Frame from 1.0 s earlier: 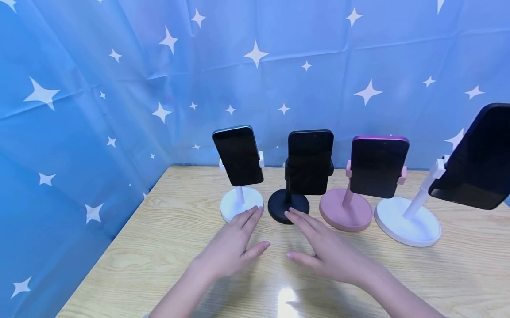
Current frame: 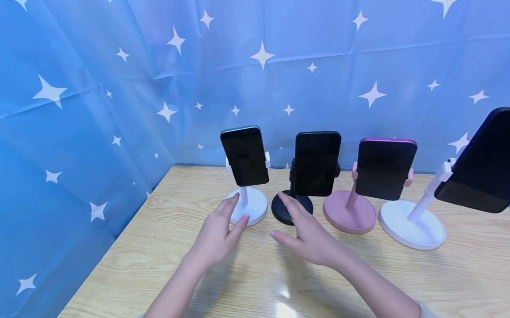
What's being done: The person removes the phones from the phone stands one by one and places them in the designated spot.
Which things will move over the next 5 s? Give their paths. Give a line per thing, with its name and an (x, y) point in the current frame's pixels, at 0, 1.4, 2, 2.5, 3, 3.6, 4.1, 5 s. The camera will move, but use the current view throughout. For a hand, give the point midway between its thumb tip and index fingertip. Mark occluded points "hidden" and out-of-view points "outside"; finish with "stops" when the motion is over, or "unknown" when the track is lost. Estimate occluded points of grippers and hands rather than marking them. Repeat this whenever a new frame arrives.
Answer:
left hand: (250, 205) (239, 179) (235, 168) (237, 163) (240, 164) (241, 164) (241, 165) (239, 168)
right hand: (280, 211) (275, 184) (272, 175) (273, 166) (273, 165) (272, 158) (270, 157) (268, 166)

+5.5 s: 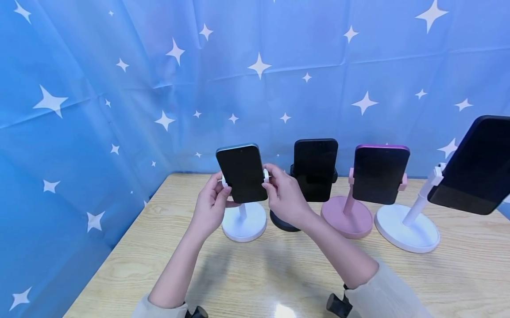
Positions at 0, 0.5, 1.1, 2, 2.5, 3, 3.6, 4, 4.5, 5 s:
light-blue-edged smartphone: (243, 174) (245, 179) (255, 190) (276, 198) (300, 200) (322, 206) (345, 214) (350, 217) (352, 224) (352, 226)
white phone stand: (243, 211) (244, 220) (254, 236) (266, 245) (282, 248) (297, 250) (310, 254) (313, 255) stops
left hand: (238, 178) (239, 186) (249, 199) (269, 207) (288, 211) (308, 216) (325, 223) (330, 227) (331, 232) (331, 233)
right hand: (268, 176) (272, 183) (285, 196) (307, 204) (331, 208) (354, 215) (371, 222) (376, 226) (380, 234) (379, 236)

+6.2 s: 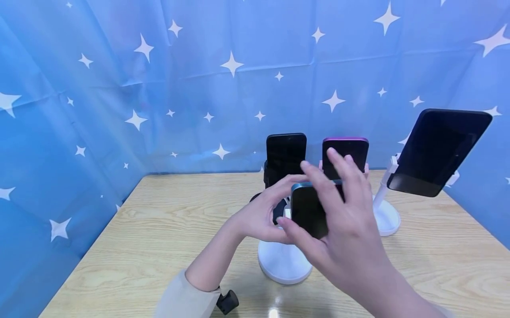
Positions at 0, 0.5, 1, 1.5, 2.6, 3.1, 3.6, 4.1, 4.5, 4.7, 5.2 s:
light-blue-edged smartphone: (313, 212) (314, 209) (315, 209) (313, 208) hidden (313, 208) (316, 211) (319, 216) (320, 223) (319, 225) (332, 234)
left hand: (314, 210) (311, 219) (310, 222) (308, 223) (308, 224) (308, 223) (310, 226) (311, 229) (311, 229) (311, 227) (317, 224)
right hand: (306, 205) (300, 197) (305, 189) (304, 190) unknown

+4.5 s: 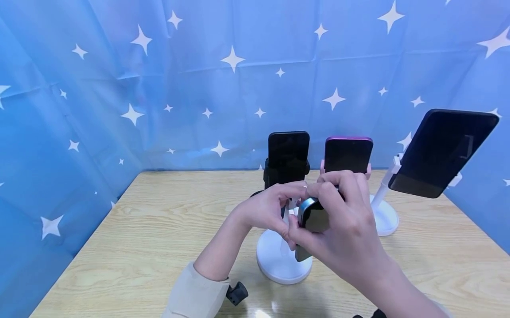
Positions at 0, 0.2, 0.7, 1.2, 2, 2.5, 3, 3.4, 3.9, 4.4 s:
light-blue-edged smartphone: (320, 223) (320, 225) (333, 235) (363, 244) (370, 258) (357, 271) (355, 280) (352, 282) (349, 281) (347, 283)
white phone stand: (284, 245) (285, 245) (286, 246) (292, 243) (282, 236) (240, 210) (223, 189) stops
left hand: (313, 230) (313, 228) (319, 224) (318, 203) (300, 199) (249, 167) (227, 149) (225, 148) (227, 152) (227, 152)
right hand: (311, 213) (310, 217) (329, 224) (361, 232) (364, 224) (346, 233) (341, 243) (338, 245) (335, 245) (328, 249)

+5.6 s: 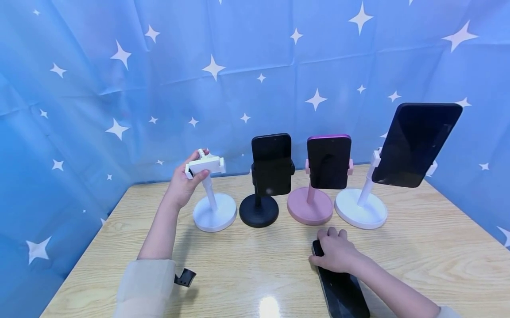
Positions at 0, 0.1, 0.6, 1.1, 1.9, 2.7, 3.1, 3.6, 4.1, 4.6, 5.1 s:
left hand: (213, 159) (212, 160) (212, 159) (211, 159) (228, 194) (258, 188) (261, 183) (260, 174) (263, 168) stops
right hand: (321, 249) (321, 249) (320, 250) (320, 251) (312, 250) (301, 203) (299, 186) (298, 173) (297, 166) (294, 160) (290, 157)

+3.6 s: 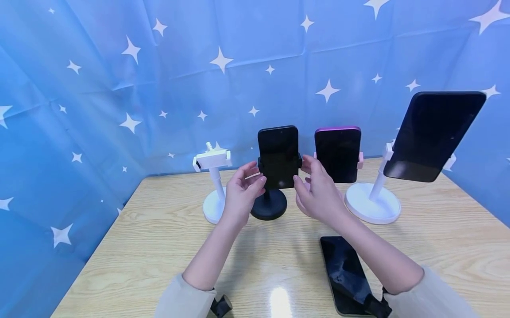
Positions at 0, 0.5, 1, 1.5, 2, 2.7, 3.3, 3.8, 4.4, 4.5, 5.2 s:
black smartphone: (279, 157) (280, 157) (280, 157) (280, 157) (278, 159) (277, 162) (288, 173) (296, 193) (303, 207) (303, 209) (303, 213)
black phone stand: (267, 193) (267, 194) (267, 194) (266, 194) (267, 195) (268, 197) (274, 213) (277, 232) (280, 241) stops
left hand: (267, 168) (270, 162) (270, 159) (272, 160) (271, 161) (270, 162) (277, 174) (282, 196) (290, 210) (291, 212) (289, 217)
right hand: (305, 167) (304, 160) (302, 154) (297, 151) (296, 155) (295, 160) (308, 176) (317, 197) (323, 209) (323, 211) (321, 213)

